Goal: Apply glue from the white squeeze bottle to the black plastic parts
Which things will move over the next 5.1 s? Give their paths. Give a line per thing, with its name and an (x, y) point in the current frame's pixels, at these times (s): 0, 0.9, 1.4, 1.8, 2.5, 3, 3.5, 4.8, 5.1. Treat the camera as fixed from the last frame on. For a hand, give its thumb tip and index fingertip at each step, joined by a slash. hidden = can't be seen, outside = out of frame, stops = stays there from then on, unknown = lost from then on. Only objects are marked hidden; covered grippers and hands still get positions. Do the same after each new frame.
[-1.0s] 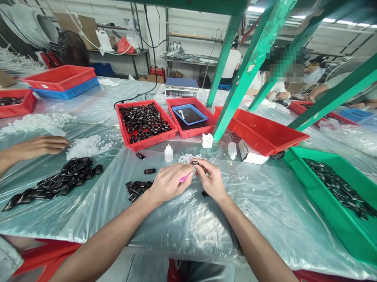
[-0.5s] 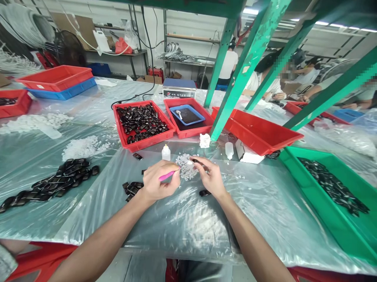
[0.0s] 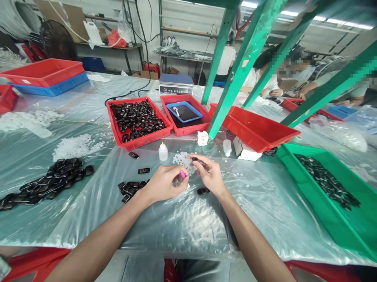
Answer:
pink-handled pick tool: (183, 174) (158, 154) (163, 156) (168, 159) (167, 159) (154, 151) hidden (170, 175) (170, 175)
black plastic part: (194, 159) (185, 169) (185, 172) (184, 174) (183, 174) (190, 164) (200, 156) stops
left hand: (186, 177)/(185, 180) (169, 148)/(165, 156) (171, 151)/(167, 159) (176, 155)/(171, 162) (177, 157)/(173, 164) (167, 147)/(164, 154) (177, 170)/(173, 172) (192, 175)/(194, 171) (188, 168)/(191, 169)
right hand: (193, 161)/(187, 156) (187, 166)/(178, 170) (184, 170)/(177, 174) (183, 171)/(177, 177) (183, 172)/(175, 174) (191, 161)/(186, 160) (201, 153)/(196, 152) (201, 152)/(197, 152) (198, 154)/(195, 154)

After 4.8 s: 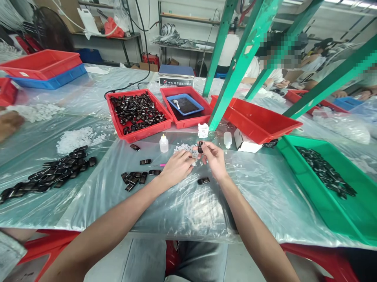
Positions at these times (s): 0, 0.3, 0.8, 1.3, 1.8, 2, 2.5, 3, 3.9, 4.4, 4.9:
black plastic part: (200, 147) (199, 148) (193, 151) (193, 149) (192, 151) (192, 151) (187, 154) (187, 156) (188, 155) (192, 153) (192, 153)
small white plastic insert: hidden hidden hidden hidden (180, 146) (173, 142) (181, 148) (186, 152) hidden hidden hidden
left hand: (193, 166)/(195, 162) (189, 159)/(192, 160) (184, 165)/(185, 165) (187, 163)/(186, 163) (182, 147)/(181, 143) (173, 140)/(172, 141) (181, 145)/(178, 142) (186, 150)/(184, 147) (185, 158)/(189, 154) (190, 163)/(193, 147) (191, 161)/(192, 146)
right hand: (201, 143)/(197, 143) (199, 145)/(196, 145) (192, 151)/(189, 150) (193, 150)/(189, 148) (192, 154)/(187, 151) (193, 153)/(188, 150) (188, 156)/(182, 152) (187, 157)/(180, 154) (188, 155)/(182, 154) (194, 149)/(190, 149) (193, 149)/(191, 149)

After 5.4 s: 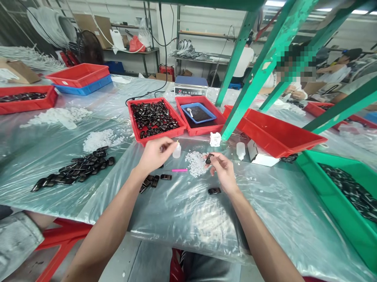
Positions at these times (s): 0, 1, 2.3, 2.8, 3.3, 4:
black plastic part: (209, 159) (206, 161) (207, 155) (198, 161) (199, 159) (206, 157)
left hand: (173, 145)/(172, 150) (169, 153)/(168, 143) (176, 147)/(171, 135) (198, 164)/(198, 164) (175, 145)/(172, 135) (178, 145)/(181, 146)
right hand: (209, 156)/(207, 157) (205, 157)/(205, 157) (208, 159)/(211, 157) (199, 165)/(201, 164) (196, 164)/(197, 161) (202, 160)/(204, 158)

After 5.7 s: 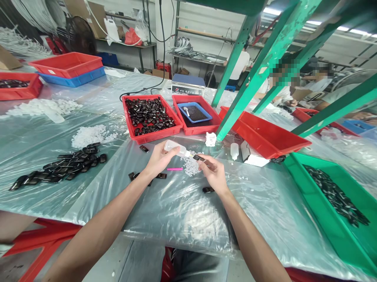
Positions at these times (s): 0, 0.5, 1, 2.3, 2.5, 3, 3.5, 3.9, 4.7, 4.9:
black plastic part: (198, 158) (198, 158) (198, 158) (208, 152) (207, 153) (206, 153) (205, 155) (193, 162) stops
left hand: (181, 147)/(181, 149) (180, 146)/(180, 149) (181, 147)/(181, 149) (175, 146)/(173, 139) (192, 169)/(192, 169) (181, 155)/(177, 162) (182, 180)/(183, 185) (187, 158)/(187, 160) (190, 160)/(191, 162) (189, 161)/(191, 161)
right hand: (198, 160)/(196, 156) (198, 160)/(196, 156) (198, 161)/(196, 156) (208, 154)/(209, 152) (209, 155)/(209, 152) (206, 156)/(209, 154) (203, 158)/(208, 156) (191, 166)/(196, 164) stops

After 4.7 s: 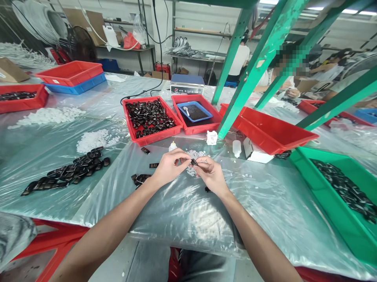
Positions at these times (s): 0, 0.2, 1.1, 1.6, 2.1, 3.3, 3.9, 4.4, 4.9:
black plastic part: (194, 162) (193, 162) (197, 162) (198, 159) (196, 159) (204, 154) (196, 159) (88, 169) hidden
left hand: (191, 160)/(192, 161) (190, 161)/(192, 160) (195, 168)/(193, 166) (194, 165)/(193, 164) (192, 162)/(193, 162) (191, 164)/(191, 166) (193, 162)/(194, 162) (105, 163)/(107, 164) (84, 178)/(90, 177)
right hand: (193, 165)/(196, 164) (192, 165)/(196, 163) (198, 159)/(198, 165) (199, 158)/(199, 166) (198, 158)/(198, 165) (202, 155)/(205, 157) (193, 163)/(194, 162) (193, 164)/(193, 162) (205, 186)/(200, 181)

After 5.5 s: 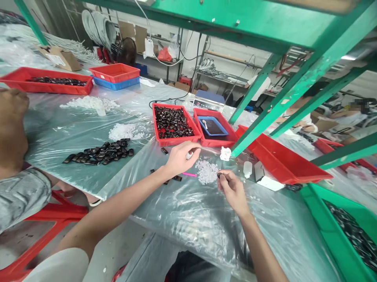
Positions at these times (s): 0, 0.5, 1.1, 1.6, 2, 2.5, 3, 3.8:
black plastic part: (220, 175) (224, 169) (215, 165) (214, 166) (215, 166) (214, 166) (212, 168) (212, 169)
left hand: (197, 150)/(199, 149) (192, 161)/(192, 150) (197, 157)/(194, 153) (194, 148)/(193, 155) (197, 152)/(194, 157) (197, 153)/(194, 157) (198, 154)/(195, 158) (199, 155)/(196, 159)
right hand: (219, 174)/(217, 175) (224, 169)/(219, 164) (215, 168)/(215, 166) (215, 168)/(215, 166) (217, 169)/(215, 165) (217, 168)/(214, 165) (216, 170)/(212, 166) (215, 170)/(211, 166)

